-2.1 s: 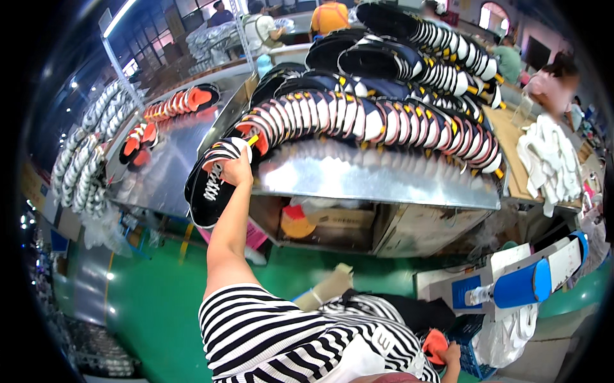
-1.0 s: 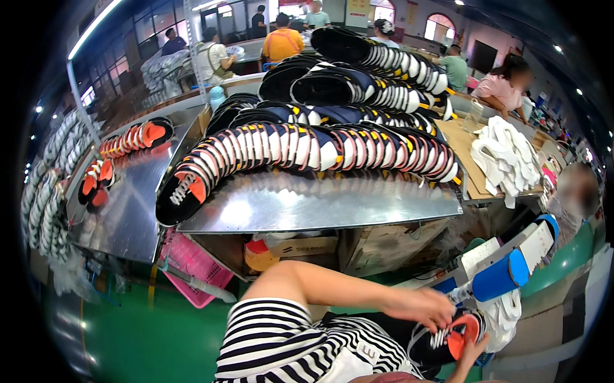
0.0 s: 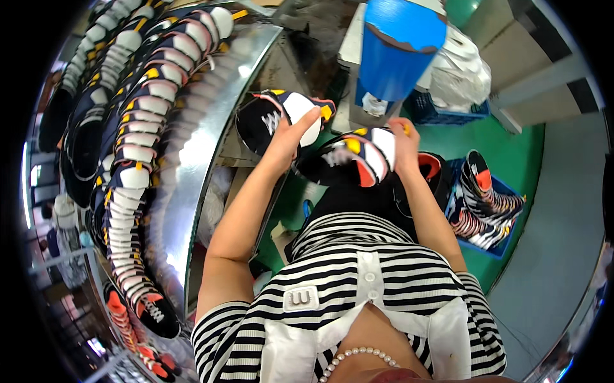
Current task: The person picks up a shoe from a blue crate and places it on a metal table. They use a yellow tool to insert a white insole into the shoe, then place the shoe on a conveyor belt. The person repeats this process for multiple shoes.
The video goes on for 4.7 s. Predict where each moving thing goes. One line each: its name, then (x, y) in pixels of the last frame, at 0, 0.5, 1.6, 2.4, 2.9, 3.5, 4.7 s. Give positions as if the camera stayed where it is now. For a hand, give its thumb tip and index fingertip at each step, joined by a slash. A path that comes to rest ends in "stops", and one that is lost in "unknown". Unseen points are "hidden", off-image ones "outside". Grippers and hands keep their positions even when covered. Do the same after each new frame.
bunch of black shoe uppers: (317, 139) (350, 130) (320, 132) (348, 123) (364, 149) (317, 139) (209, 96)
left hand: (319, 110)/(324, 111) (365, 101)/(364, 101) (361, 126)/(344, 110) (357, 107)/(354, 96) (346, 89)/(354, 90) (357, 136)/(349, 118) (245, 65)/(221, 59)
right hand: (387, 120)/(387, 119) (384, 107)/(380, 116) (374, 129)/(376, 119) (382, 109)/(382, 114) (386, 96)/(381, 100) (378, 115)/(374, 119) (419, 157)/(429, 141)

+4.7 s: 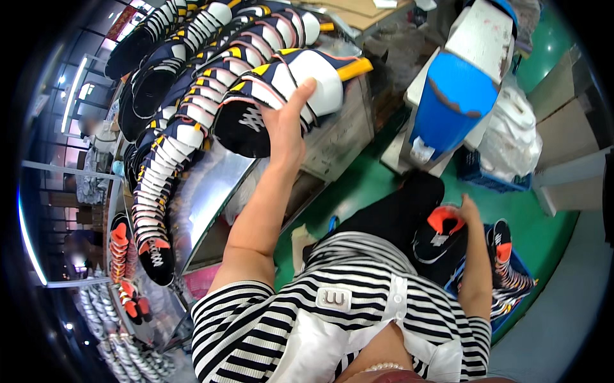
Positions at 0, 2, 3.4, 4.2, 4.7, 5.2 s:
bunch of black shoe uppers: (278, 101) (310, 40) stops
black shoe upper with orange lining: (439, 235) (399, 154) (282, 71) hidden hidden (271, 74)
long stack of nested shoe uppers: (506, 263) (506, 263) (506, 263) (497, 261) (500, 256) (422, 213)
left hand: (316, 83)/(296, 70) (403, 127)/(411, 132) (283, 57)/(278, 51) (488, 270)/(498, 255) (496, 274)/(504, 265) (426, 246)/(430, 232)
right hand: (449, 208)/(463, 195) (428, 143)/(426, 148) (472, 267)/(470, 267) (492, 281)/(495, 292) (495, 284)/(497, 286) (437, 231)/(439, 233)

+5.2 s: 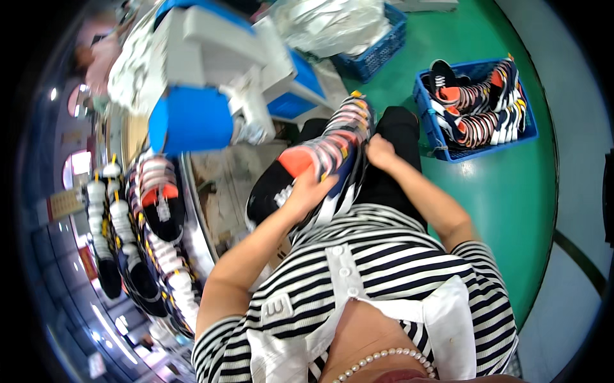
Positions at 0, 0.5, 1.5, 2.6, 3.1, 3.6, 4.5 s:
long stack of nested shoe uppers: (326, 158) (333, 141) (325, 162) (325, 162) (325, 162) (339, 159) (326, 149)
bunch of black shoe uppers: hidden (292, 199) (247, 176) (248, 194) (250, 153) (178, 262) (176, 231)
left hand: (336, 181)/(332, 166) (310, 197)/(318, 181) (249, 169)/(254, 164) (257, 172)/(257, 166) (242, 140)/(250, 136) (176, 234)/(171, 232) (257, 171)/(275, 174)
right hand: (365, 147)/(373, 145) (346, 143)/(343, 131) (269, 161)/(273, 153) (264, 147)/(265, 150) (266, 124)/(269, 127) (351, 137)/(338, 124) (273, 174)/(276, 137)

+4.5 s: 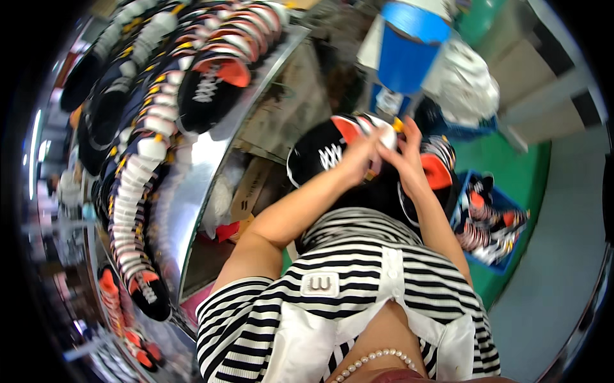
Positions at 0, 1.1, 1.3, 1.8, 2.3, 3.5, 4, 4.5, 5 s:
bunch of black shoe uppers: (338, 148) (368, 137) (339, 146) (336, 101) (336, 121) (212, 100) stops
bunch of black shoe uppers: hidden hidden hidden hidden hidden hidden (366, 138) (344, 130) (370, 131)
left hand: (387, 129)/(393, 146) (362, 81)/(369, 86) (361, 130)/(362, 127) (377, 104)/(376, 98) (336, 92)/(347, 95) (412, 157)/(424, 159) (379, 133)/(384, 135) (346, 104)/(350, 104) (377, 89)/(379, 95)
right hand: (387, 143)/(408, 121) (412, 98)/(406, 105) (419, 114)/(411, 121) (400, 105)/(399, 107) (428, 115)/(430, 113) (450, 154)/(468, 141) (408, 129)/(410, 120) (371, 122)/(376, 121) (404, 103)/(396, 109)

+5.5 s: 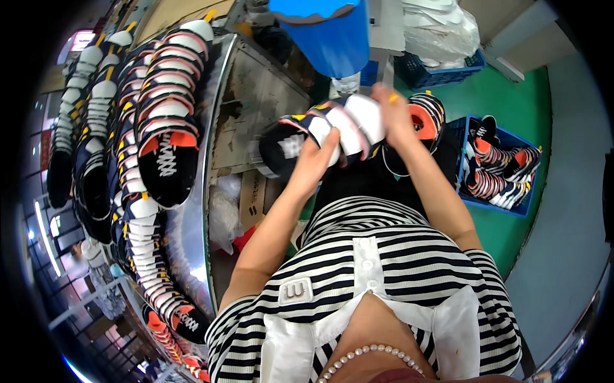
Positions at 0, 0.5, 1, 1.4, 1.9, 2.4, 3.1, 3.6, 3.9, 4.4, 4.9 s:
long stack of nested shoe uppers: (420, 124) (420, 124) (420, 124) (420, 124) (420, 124) (420, 124) (413, 128) (400, 149) (396, 155) (408, 155) (408, 155)
bunch of black shoe uppers: (321, 134) (307, 114) (319, 112) (340, 117) (287, 122) (298, 101) (179, 227) (169, 180) (172, 204) stops
bunch of black shoe uppers: hidden hidden hidden hidden hidden hidden hidden hidden hidden (314, 155) (300, 126)
left hand: (328, 130)/(327, 128) (320, 97)/(317, 89) (320, 84)/(317, 77) (296, 76)/(308, 76) (323, 112)/(310, 98) (317, 86)/(314, 80) (192, 206)/(175, 199) (190, 149)/(180, 147) (187, 184)/(171, 185) (331, 122)/(346, 122) (300, 108)/(305, 108)
right hand: (384, 85)/(378, 95) (335, 100)/(350, 92) (351, 84)/(353, 89) (359, 69)/(360, 76) (341, 90)/(341, 91) (355, 76)/(352, 83) (425, 111)/(424, 86) (410, 139)/(419, 122) (418, 128)/(427, 114) (339, 139)/(363, 92) (343, 110)/(355, 100)

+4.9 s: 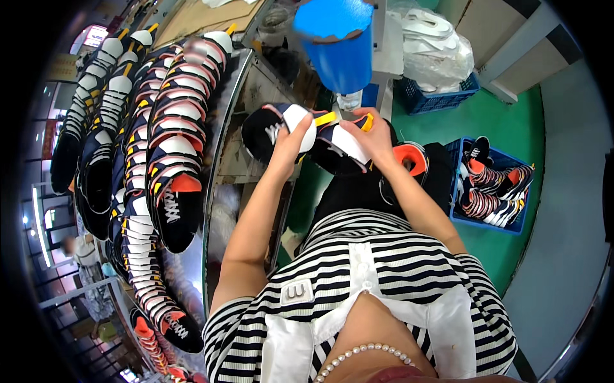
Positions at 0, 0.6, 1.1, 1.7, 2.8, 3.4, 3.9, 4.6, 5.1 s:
long stack of nested shoe uppers: (407, 168) (407, 168) (407, 168) (407, 168) (405, 161) (309, 181) (311, 134) (343, 127) (305, 150)
bunch of black shoe uppers: (307, 136) (328, 120) (317, 143) (315, 111) (176, 220) (176, 227) stops
left hand: (308, 120)/(312, 122) (334, 98)/(335, 97) (299, 120)/(305, 123) (329, 94)/(330, 92) (190, 178)/(172, 179) (348, 140)/(362, 134) (320, 119)/(324, 119) (317, 90)/(325, 90) (334, 137)/(328, 127)
right hand: (346, 125)/(357, 117) (356, 101)/(356, 106) (389, 104)/(384, 104) (358, 96)/(359, 100) (431, 126)/(439, 114) (359, 159)/(391, 110) (340, 131)/(348, 117) (370, 92)/(370, 101) (344, 121)/(343, 122)

